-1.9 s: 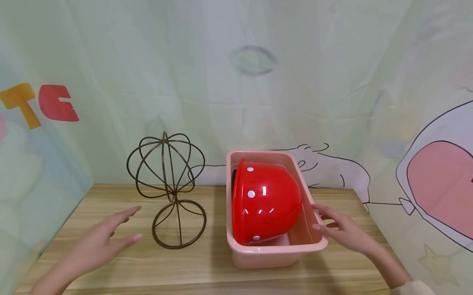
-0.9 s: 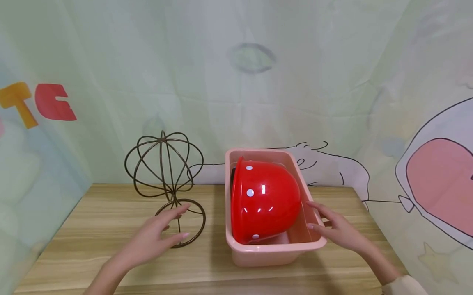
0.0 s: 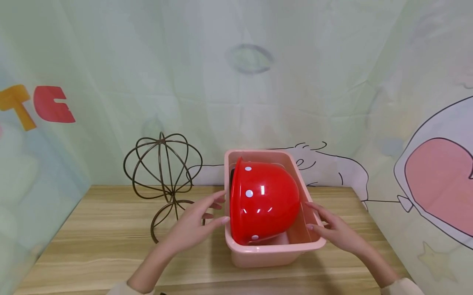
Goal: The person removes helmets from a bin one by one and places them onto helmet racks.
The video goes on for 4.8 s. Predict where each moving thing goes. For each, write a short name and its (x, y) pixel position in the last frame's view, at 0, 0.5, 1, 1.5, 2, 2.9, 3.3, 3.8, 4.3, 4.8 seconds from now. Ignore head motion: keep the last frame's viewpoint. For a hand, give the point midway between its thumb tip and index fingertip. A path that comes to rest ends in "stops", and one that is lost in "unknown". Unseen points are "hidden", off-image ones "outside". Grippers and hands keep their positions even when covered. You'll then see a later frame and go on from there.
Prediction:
left hand: (221, 203) (228, 198) (232, 195) (235, 193) (238, 193) (239, 198) (238, 198) (237, 194) (232, 188) (228, 188)

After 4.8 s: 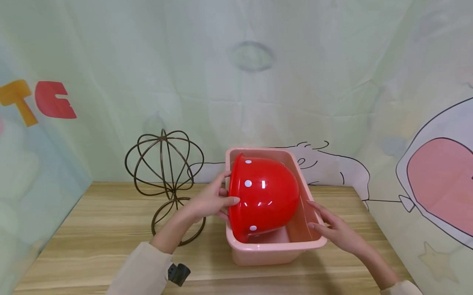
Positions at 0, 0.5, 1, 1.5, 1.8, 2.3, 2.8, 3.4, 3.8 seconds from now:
left hand: (230, 186) (230, 187) (230, 187) (225, 183) (223, 184) (223, 183) (222, 181) (220, 178) (217, 172)

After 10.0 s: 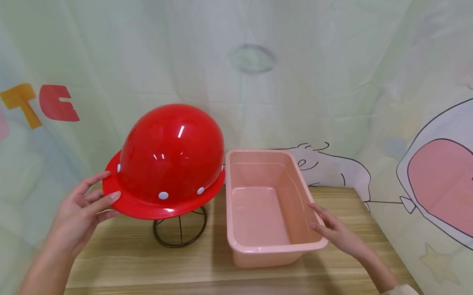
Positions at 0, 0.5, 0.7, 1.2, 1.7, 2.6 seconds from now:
left hand: (106, 182) (111, 190) (111, 191) (105, 190) (114, 194) (108, 192)

